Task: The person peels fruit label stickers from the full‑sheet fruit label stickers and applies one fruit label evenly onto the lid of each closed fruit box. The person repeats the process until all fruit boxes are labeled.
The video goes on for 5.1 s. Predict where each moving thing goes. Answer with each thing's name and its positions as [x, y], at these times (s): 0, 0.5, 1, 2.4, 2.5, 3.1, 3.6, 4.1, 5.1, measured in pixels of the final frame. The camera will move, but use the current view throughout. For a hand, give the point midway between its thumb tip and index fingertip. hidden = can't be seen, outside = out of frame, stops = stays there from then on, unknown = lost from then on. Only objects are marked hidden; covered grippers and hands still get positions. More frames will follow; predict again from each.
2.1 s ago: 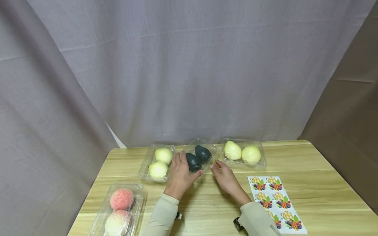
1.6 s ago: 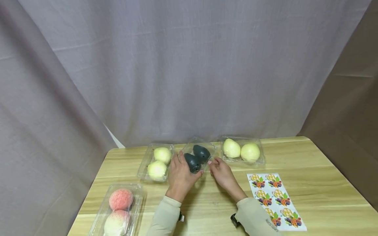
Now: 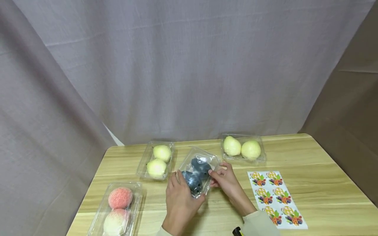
clear box of avocados: [197, 174] [200, 180] [204, 184] [210, 186] [210, 186] [214, 187] stops
left hand: [198, 182] [196, 186] [200, 188] [205, 186] [206, 187] [192, 199] [193, 200] [191, 199] [217, 195]
right hand: [221, 167] [231, 174] [237, 189] [238, 198] [238, 197] [241, 197] [252, 190] [273, 182] [275, 179]

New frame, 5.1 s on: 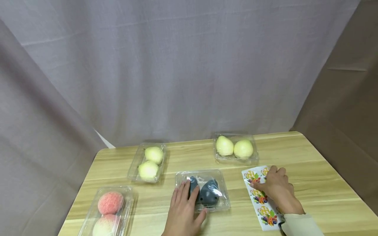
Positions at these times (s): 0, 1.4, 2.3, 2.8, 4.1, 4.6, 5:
sheet of fruit label stickers: [263, 198] [230, 213] [214, 208] [215, 210] [219, 211] [223, 213] [223, 215]
fruit label sticker: [252, 178] [215, 186] [204, 185] [206, 187] [210, 191] [213, 195] [211, 194]
left hand: [209, 197] [211, 186] [208, 193] [208, 196] [219, 199] [221, 203] [220, 204]
right hand: [268, 178] [241, 184] [223, 191] [220, 193] [222, 199] [224, 201] [225, 203]

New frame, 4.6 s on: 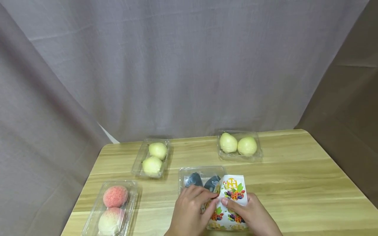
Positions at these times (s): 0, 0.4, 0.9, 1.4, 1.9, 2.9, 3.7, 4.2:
sheet of fruit label stickers: [227, 206] [227, 208] [231, 212] [252, 209] [257, 205] [253, 202] stops
fruit label sticker: [217, 190] [215, 190] [216, 193] [206, 182] [206, 182] [209, 188] [211, 193] [214, 190]
left hand: [224, 198] [223, 199] [217, 192] [206, 184] [206, 185] [214, 196] [221, 207] [206, 189]
right hand: [227, 197] [228, 199] [234, 202] [258, 193] [260, 184] [231, 187] [226, 191] [229, 187]

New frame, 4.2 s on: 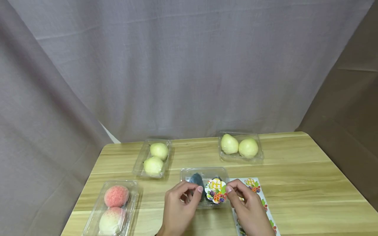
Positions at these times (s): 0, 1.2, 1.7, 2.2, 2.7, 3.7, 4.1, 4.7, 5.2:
fruit label sticker: [216, 191] [208, 180] [206, 180] stops
left hand: [208, 189] [206, 179] [203, 179] [201, 181] [201, 181] [203, 180] [204, 181] stops
right hand: [231, 188] [224, 179] [221, 179] [219, 180] stops

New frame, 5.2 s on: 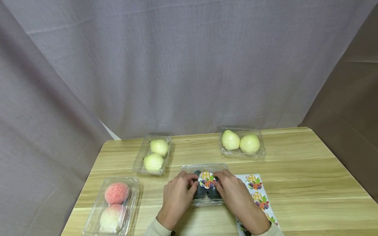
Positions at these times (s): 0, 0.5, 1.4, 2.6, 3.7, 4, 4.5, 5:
clear box of avocados: [206, 186] [206, 186] [206, 185] [206, 185] [201, 174] [199, 170] [197, 165] [198, 158]
fruit label sticker: [207, 180] [207, 180] [206, 180] [206, 180] [201, 168] [199, 165] [198, 160] [198, 154]
left hand: [204, 181] [205, 180] [207, 181] [198, 188] [192, 178] [190, 175] [190, 170] [186, 167]
right hand: [219, 179] [220, 179] [222, 180] [232, 187] [226, 177] [227, 177] [224, 177] [224, 174]

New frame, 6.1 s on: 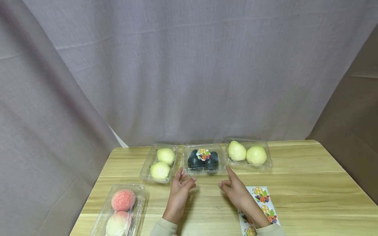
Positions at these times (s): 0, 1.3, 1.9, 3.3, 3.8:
clear box of yellow pears: [248, 153] [248, 153] [248, 154] [254, 172] [248, 180]
left hand: [194, 173] [210, 173] [212, 171] [234, 184] [229, 186]
right hand: [230, 174] [274, 166] [274, 165] [284, 186] [279, 195]

